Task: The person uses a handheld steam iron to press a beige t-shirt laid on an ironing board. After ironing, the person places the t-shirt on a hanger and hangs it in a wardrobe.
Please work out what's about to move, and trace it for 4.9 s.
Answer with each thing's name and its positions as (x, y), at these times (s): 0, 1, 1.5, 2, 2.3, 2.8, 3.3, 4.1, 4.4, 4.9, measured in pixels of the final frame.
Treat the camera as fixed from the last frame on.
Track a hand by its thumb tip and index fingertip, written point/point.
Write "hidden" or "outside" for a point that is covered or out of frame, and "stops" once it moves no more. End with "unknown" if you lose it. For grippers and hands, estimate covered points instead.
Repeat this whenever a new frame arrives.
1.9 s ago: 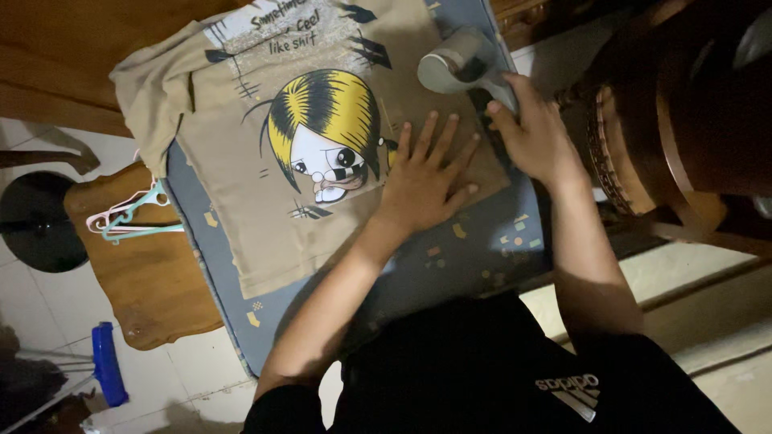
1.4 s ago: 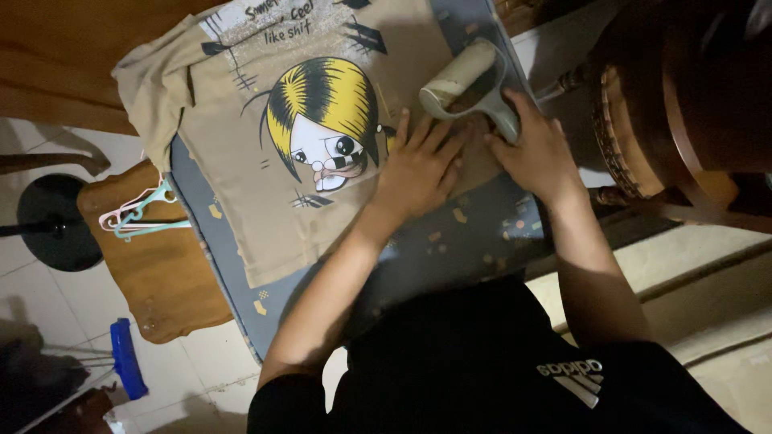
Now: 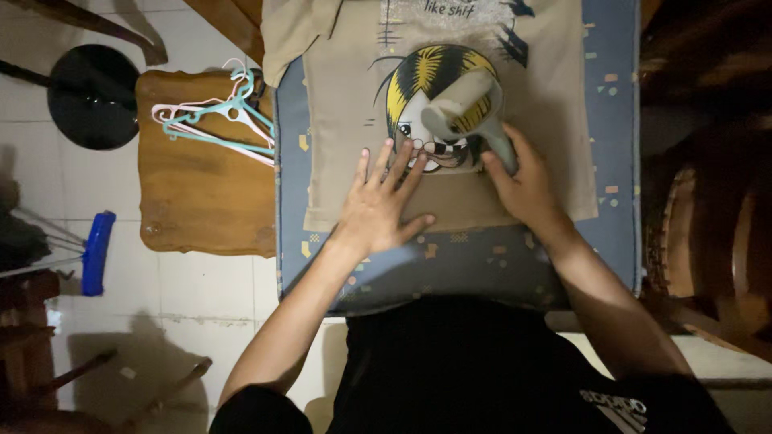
grey-handled lint roller: (473, 113) (433, 81) (433, 81) (433, 81) (433, 81) (452, 13) (403, 53) (379, 68) (288, 161) (251, 167)
beige t-shirt with cartoon print: (444, 106) (444, 106) (434, 89) (443, 68) (431, 76) stops
left hand: (430, 221)/(422, 155) (452, 203)/(464, 157) (376, 78)/(359, 29) (389, 54)/(372, 2) (409, 80)/(394, 32) (408, 108)/(393, 59) (403, 149)/(383, 94) (361, 202)/(361, 166) (298, 205)/(305, 186) (297, 211)/(300, 191)
right hand: (484, 159)/(503, 124) (480, 110)/(489, 66) (501, 40)/outside (509, 20)/outside (516, 45)/outside (477, 87)/(500, 33) (470, 90)/(483, 56) (456, 115)/(454, 84) (367, 177)/(355, 152) (344, 179)/(337, 157)

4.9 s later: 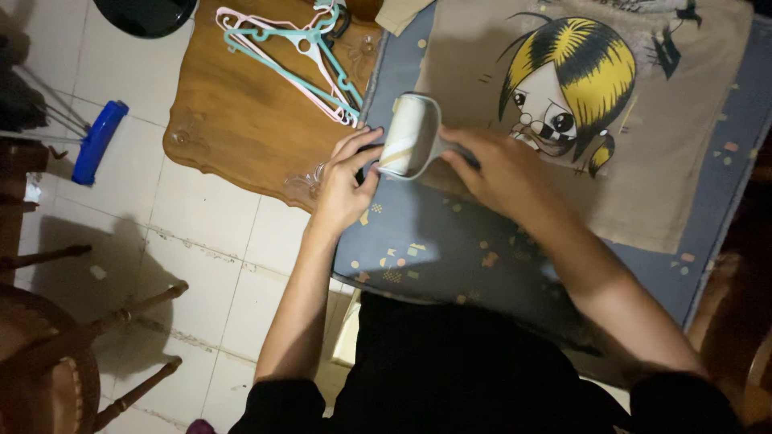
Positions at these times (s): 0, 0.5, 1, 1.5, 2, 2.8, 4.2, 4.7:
grey-handled lint roller: (420, 139) (421, 149) (417, 157) (450, 161) (481, 162) (592, 130) (506, 93) (498, 83)
left hand: (376, 167)/(386, 148) (371, 168)/(381, 151) (368, 168)/(379, 151) (370, 169)/(382, 151) (370, 166)/(382, 148) (457, 226)/(459, 174) (408, 150)/(433, 115) (417, 146)/(436, 111)
right hand: (447, 155)/(446, 128) (458, 168)/(457, 140) (461, 168)/(460, 140) (481, 180)/(481, 152) (492, 171)/(491, 147) (583, 165)/(583, 139) (488, 144)/(488, 118) (491, 146)/(489, 119)

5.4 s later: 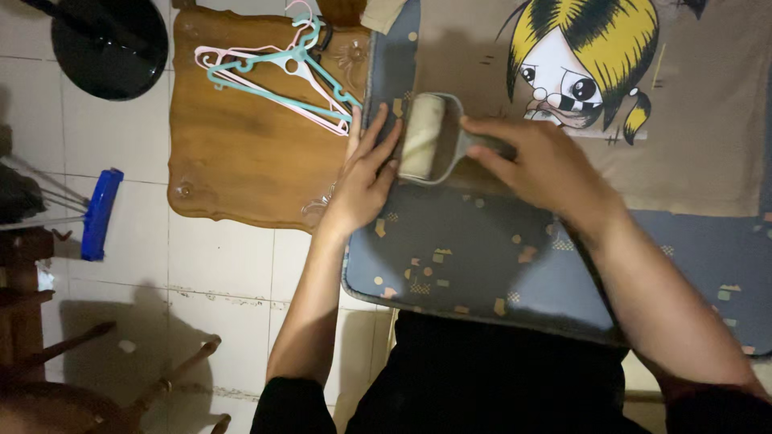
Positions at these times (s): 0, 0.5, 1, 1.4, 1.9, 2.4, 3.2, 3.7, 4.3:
grey-handled lint roller: (440, 140) (486, 152) (559, 170) (566, 175) (570, 153) (594, 165) (675, 174) (764, 116) (700, 127)
left hand: (392, 167)/(401, 124) (395, 166)/(402, 125) (392, 171)/(405, 128) (509, 173)/(510, 110) (493, 173)/(508, 113) (498, 163)/(504, 106) (512, 170)/(514, 103) (623, 276)/(649, 213) (597, 290)/(617, 266)
right hand: (472, 157)/(464, 126) (516, 162)/(511, 128) (595, 186)/(589, 155) (605, 189)/(596, 160) (603, 167)/(606, 137) (626, 180)/(628, 147) (720, 188)/(720, 154) outside (735, 156)/(744, 127)

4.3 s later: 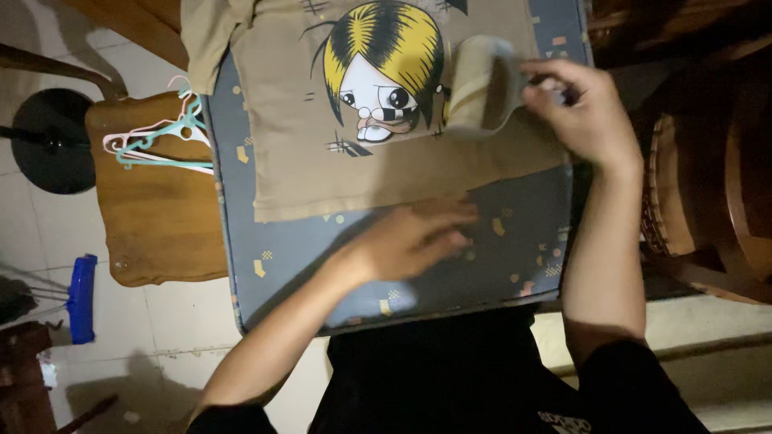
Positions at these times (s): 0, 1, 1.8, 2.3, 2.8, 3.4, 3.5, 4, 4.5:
grey-handled lint roller: (492, 86) (507, 148) (542, 89) (555, 91) (478, 139) (508, 145) (491, 150) (486, 138) (492, 134)
left hand: (455, 246)/(469, 220) (412, 183)/(395, 125) (506, 198)/(505, 181) (516, 214)/(526, 160) (431, 150)/(437, 130) (447, 168)/(443, 118) (447, 168)/(445, 118) (451, 158)/(440, 108) (452, 159)/(442, 106)
right hand: (524, 98)/(519, 74) (530, 150)/(526, 123) (535, 140)/(593, 60) (543, 138)/(603, 60) (490, 147)/(500, 95) (521, 143)/(517, 109) (504, 146)/(499, 112) (500, 130)/(492, 96) (504, 124)/(498, 87)

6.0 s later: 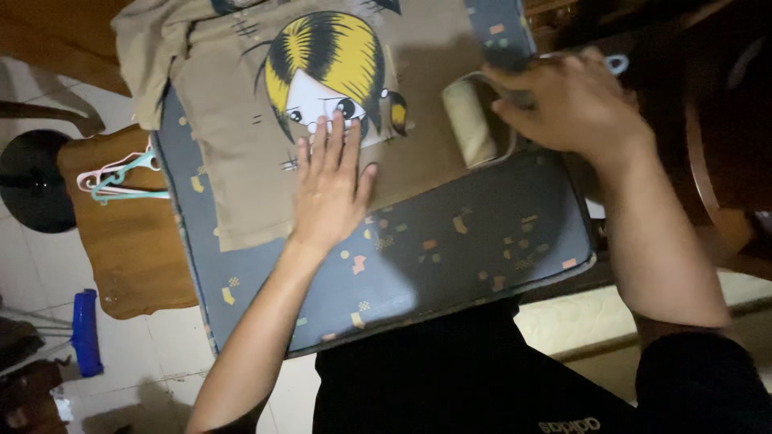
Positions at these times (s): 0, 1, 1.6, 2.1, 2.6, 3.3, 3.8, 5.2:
grey-handled lint roller: (495, 113) (451, 151) (459, 142) (331, 172) (309, 179) (291, 193) (344, 169) (306, 180)
left hand: (373, 169)/(354, 120) (316, 203)/(298, 159) (311, 218)/(287, 174) (279, 220)/(272, 185) (268, 229)/(267, 192) (264, 229)/(262, 202) stops
right hand: (496, 108)/(488, 74) (452, 145)/(440, 102) (489, 143)/(482, 111) (353, 184)/(334, 128) (321, 190)/(299, 137) (302, 205)/(283, 152) (353, 177)/(333, 129) (324, 191)/(297, 141)

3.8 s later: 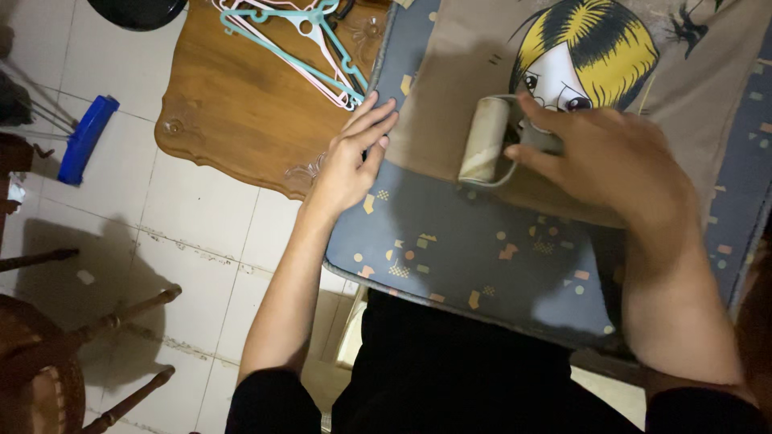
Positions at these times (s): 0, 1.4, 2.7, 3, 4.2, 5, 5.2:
grey-handled lint roller: (502, 141) (455, 128) (546, 156) (555, 152) (634, 174) (752, 183) outside
left hand: (381, 141)/(396, 116) (379, 142)/(394, 116) (387, 141)/(402, 114) (470, 138)/(481, 98) (505, 152)/(510, 94) (636, 177)/(659, 119) (671, 269)/(691, 223)
right hand: (513, 155)/(521, 99) (470, 149)/(477, 87) (557, 175)/(572, 120) (570, 177)/(584, 120) (642, 194)/(662, 134) outside outside

